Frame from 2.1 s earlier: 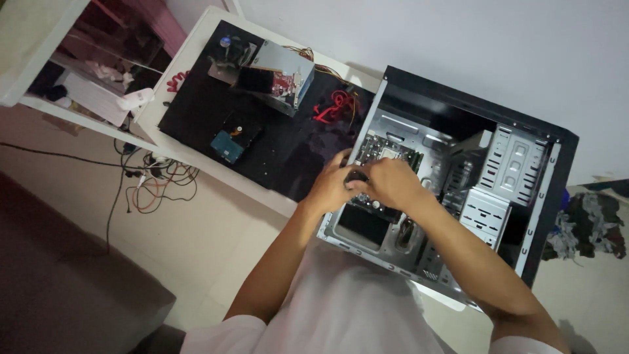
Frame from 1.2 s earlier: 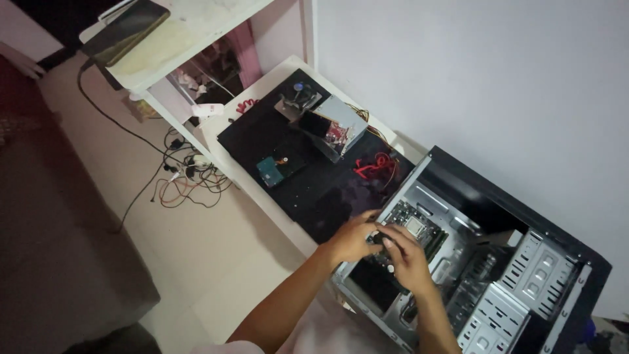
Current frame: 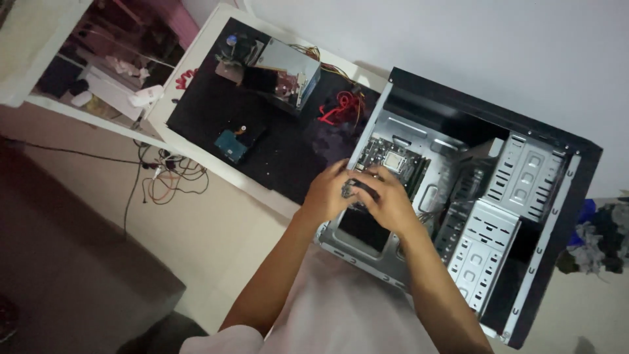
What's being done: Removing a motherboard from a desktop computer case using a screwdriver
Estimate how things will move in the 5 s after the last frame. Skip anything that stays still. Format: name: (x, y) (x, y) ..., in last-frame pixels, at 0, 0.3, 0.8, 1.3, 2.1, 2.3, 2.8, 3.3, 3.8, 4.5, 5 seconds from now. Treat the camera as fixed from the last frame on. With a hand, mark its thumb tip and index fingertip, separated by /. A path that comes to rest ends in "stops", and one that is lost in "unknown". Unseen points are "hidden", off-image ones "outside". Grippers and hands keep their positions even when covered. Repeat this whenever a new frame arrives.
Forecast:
black-handled screwdriver: (361, 188) (369, 180) (381, 183) (368, 188) (404, 188) (415, 188) (414, 190) (416, 188) (383, 187) (399, 183) (410, 187)
left hand: (362, 196)/(359, 173) (361, 193)/(359, 175) (354, 185)/(357, 177) (351, 184)/(356, 177) (363, 203)/(362, 179) (363, 207)/(366, 184) (363, 194)/(357, 190) (349, 181)/(350, 167) (346, 177)/(345, 164) (345, 179)/(347, 169) (363, 206)/(364, 188)
right hand: (355, 191)/(350, 175) (362, 184)/(365, 169) (379, 186)/(384, 167) (366, 198)/(363, 181) (404, 184)/(408, 169) (423, 183)/(428, 167) (424, 184)/(431, 169) (425, 181)/(427, 176) (375, 187)/(374, 179) (391, 183)/(391, 175) (418, 176)/(421, 169)

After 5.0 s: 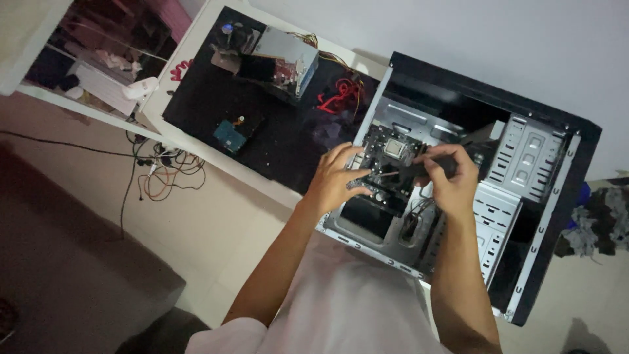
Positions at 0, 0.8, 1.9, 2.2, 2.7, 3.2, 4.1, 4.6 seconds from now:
black-handled screwdriver: (417, 170) (418, 172) (471, 183) (446, 201) (312, 160) stops
left hand: (368, 192)/(369, 173) (367, 185)/(363, 173) (270, 153)/(267, 152) (313, 147)/(311, 148) (316, 163)/(312, 152) (308, 173)/(304, 169) (316, 175)/(305, 167) (315, 176)/(304, 168)
right hand: (424, 159)/(427, 152) (430, 159)/(434, 153) (520, 167)/(517, 170) (491, 172)/(486, 170) (431, 125)/(433, 129) (411, 154)/(433, 164) (415, 159)/(418, 172) (416, 152)/(426, 157)

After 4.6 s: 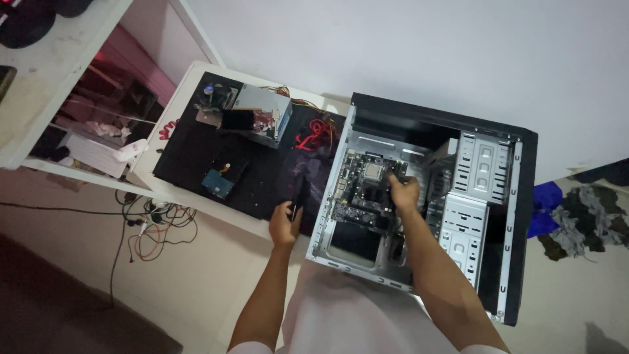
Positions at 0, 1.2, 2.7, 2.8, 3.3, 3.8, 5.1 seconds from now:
motherboard: (368, 192) (422, 163) (402, 174) (402, 173) (398, 162) (406, 166) (399, 186)
CPU cooler fan with blue label: (214, 96) (214, 96) (213, 90) (211, 88) (205, 73) (302, 131) (403, 169)
left hand: (301, 210)/(290, 203) (298, 209)/(289, 203) (223, 102)/(199, 93) (224, 100)/(198, 92) (220, 88)/(190, 62) (320, 152)/(284, 109) (416, 194)/(389, 142)
right hand: (389, 175)/(400, 179) (456, 156)/(452, 157) (433, 159)/(435, 160) (431, 160)/(433, 159) (429, 154)/(430, 155) (428, 166)/(435, 166) (425, 181)/(426, 180)

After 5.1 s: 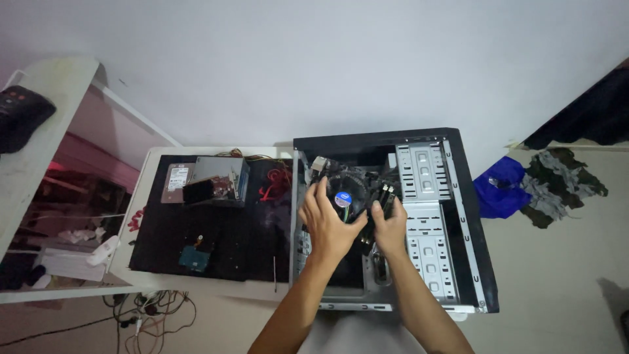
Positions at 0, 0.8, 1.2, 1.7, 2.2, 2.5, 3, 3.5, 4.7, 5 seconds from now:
motherboard: (352, 211) (353, 214) (367, 250) (371, 273) (361, 277) (363, 278) (370, 279) (365, 279) (363, 285) (355, 281)
CPU cooler fan with blue label: (345, 197) (351, 191) (369, 222) (379, 247) (375, 251) (374, 255) (404, 247) (407, 247) (363, 257) (347, 259)
left hand: (364, 216)/(323, 178) (341, 202)/(320, 173) (335, 238)/(327, 222) (356, 249)/(352, 250) (358, 251)/(352, 260) (350, 245)/(355, 258) (333, 245)/(350, 252) (327, 237)/(344, 244) (330, 241)/(348, 240) (313, 257)/(344, 227)
right hand: (373, 200)/(375, 198) (379, 184)/(376, 190) (399, 207)/(389, 209) (402, 234)/(403, 230) (381, 286)/(373, 225) (378, 287)/(370, 222) (390, 283)/(401, 213) (444, 241)/(394, 229) (355, 285)/(380, 224) (341, 295)/(349, 231)

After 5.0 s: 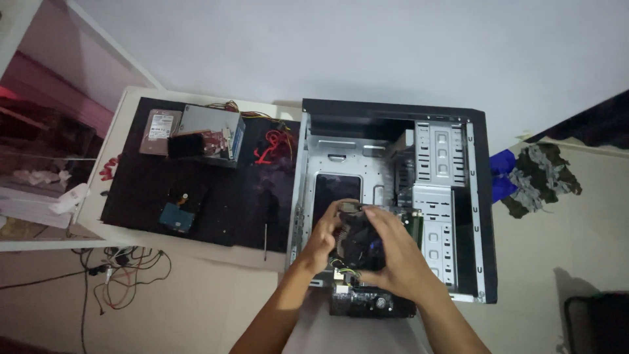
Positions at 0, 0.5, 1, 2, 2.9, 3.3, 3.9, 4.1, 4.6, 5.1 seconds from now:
motherboard: (371, 267) (375, 267) (375, 267) (386, 263) (376, 268) (374, 270) (368, 261) stops
CPU cooler fan with blue label: (360, 241) (356, 240) (358, 238) (359, 238) (351, 244) (350, 242) (401, 232) (393, 235) (380, 233) (377, 231)
left hand: (330, 239)/(360, 207) (347, 234)/(365, 204) (356, 250)/(366, 202) (345, 250)/(367, 207) (339, 243)/(357, 210) (337, 241)/(354, 207) (347, 231)/(337, 204) (351, 228)/(340, 206) (350, 230)/(353, 215) (346, 222)/(358, 209)
right hand: (349, 278)/(366, 212) (348, 269)/(358, 205) (343, 228)/(348, 220) (376, 208)/(378, 226) (369, 283)/(370, 197) (349, 277)/(343, 210) (401, 266)/(406, 198) (397, 271)/(393, 201) (384, 269)/(378, 201) (383, 268)/(375, 198)

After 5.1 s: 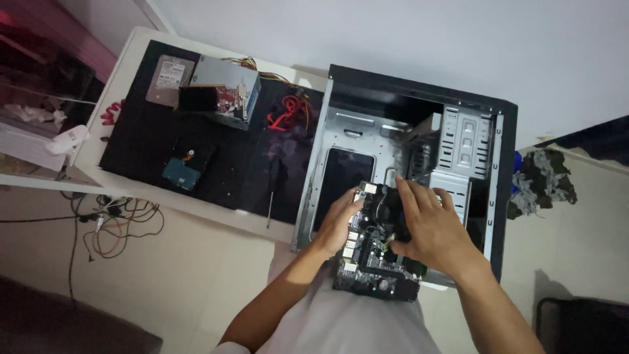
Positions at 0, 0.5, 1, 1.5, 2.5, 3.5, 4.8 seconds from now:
CPU cooler fan with blue label: (393, 212) (392, 212) (390, 205) (392, 205) (401, 211) (397, 215) (396, 232)
left hand: (365, 198)/(377, 187) (365, 200)/(377, 188) (360, 195)/(365, 185) (350, 196)/(358, 190) (363, 201)/(372, 198) (386, 218)/(373, 198) (378, 234)/(372, 214)
right hand: (393, 249)/(396, 179) (396, 247)/(396, 177) (394, 237)/(394, 179) (387, 233)/(388, 177) (403, 248)/(407, 183) (385, 251)/(398, 182) (393, 279)/(438, 210)

